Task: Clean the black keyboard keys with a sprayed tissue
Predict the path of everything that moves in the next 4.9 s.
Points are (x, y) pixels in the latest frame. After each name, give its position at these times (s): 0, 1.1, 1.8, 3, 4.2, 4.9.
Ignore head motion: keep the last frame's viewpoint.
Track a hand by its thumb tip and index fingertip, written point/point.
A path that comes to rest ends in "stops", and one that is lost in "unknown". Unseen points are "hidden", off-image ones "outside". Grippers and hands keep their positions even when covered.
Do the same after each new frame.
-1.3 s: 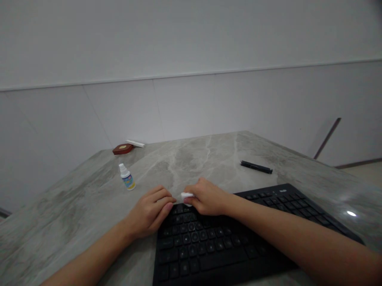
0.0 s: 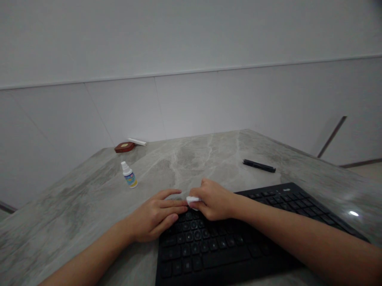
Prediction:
white tissue: (192, 202) (199, 200) (197, 195) (197, 198) stops
left hand: (175, 216)/(191, 210) (179, 226)/(195, 215) (179, 226)/(195, 216) (179, 226)/(194, 216) (179, 224)/(193, 215) (174, 216)/(179, 221)
right hand: (192, 203)/(196, 206) (198, 202)/(202, 205) (198, 199)/(203, 201) (199, 202)/(201, 204) (200, 205)/(204, 205) (198, 205)/(203, 206)

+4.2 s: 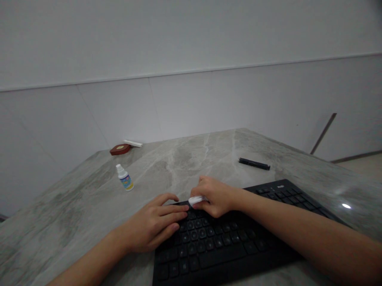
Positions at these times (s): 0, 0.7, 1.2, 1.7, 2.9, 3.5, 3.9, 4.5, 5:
white tissue: (196, 201) (195, 201) (196, 198) (195, 197) (198, 186) (191, 182) stops
black keyboard: (235, 227) (235, 227) (235, 227) (235, 227) (226, 209) (222, 211) stops
left hand: (175, 225)/(190, 216) (170, 218)/(176, 222) (165, 206)/(163, 221) (167, 209)/(162, 223) (170, 249)/(181, 196) (190, 181)/(189, 183) stops
right hand: (197, 205)/(200, 205) (195, 206)/(200, 206) (196, 205)/(200, 206) (196, 203)/(201, 204) (197, 191)/(196, 191) (190, 187)/(189, 185) (192, 186)/(193, 187) (190, 187)/(194, 189) (189, 189)/(195, 191)

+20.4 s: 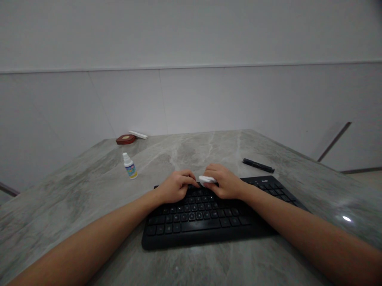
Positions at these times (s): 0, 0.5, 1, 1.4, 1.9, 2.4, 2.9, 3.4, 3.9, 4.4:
left hand: (185, 186)/(200, 190) (185, 185)/(200, 190) (184, 186)/(200, 190) (184, 186)/(200, 189) (184, 186)/(200, 190) (184, 185)/(200, 190) (185, 185)/(200, 190) (185, 186)/(201, 190) (188, 185)/(202, 189) (197, 191)/(207, 189)

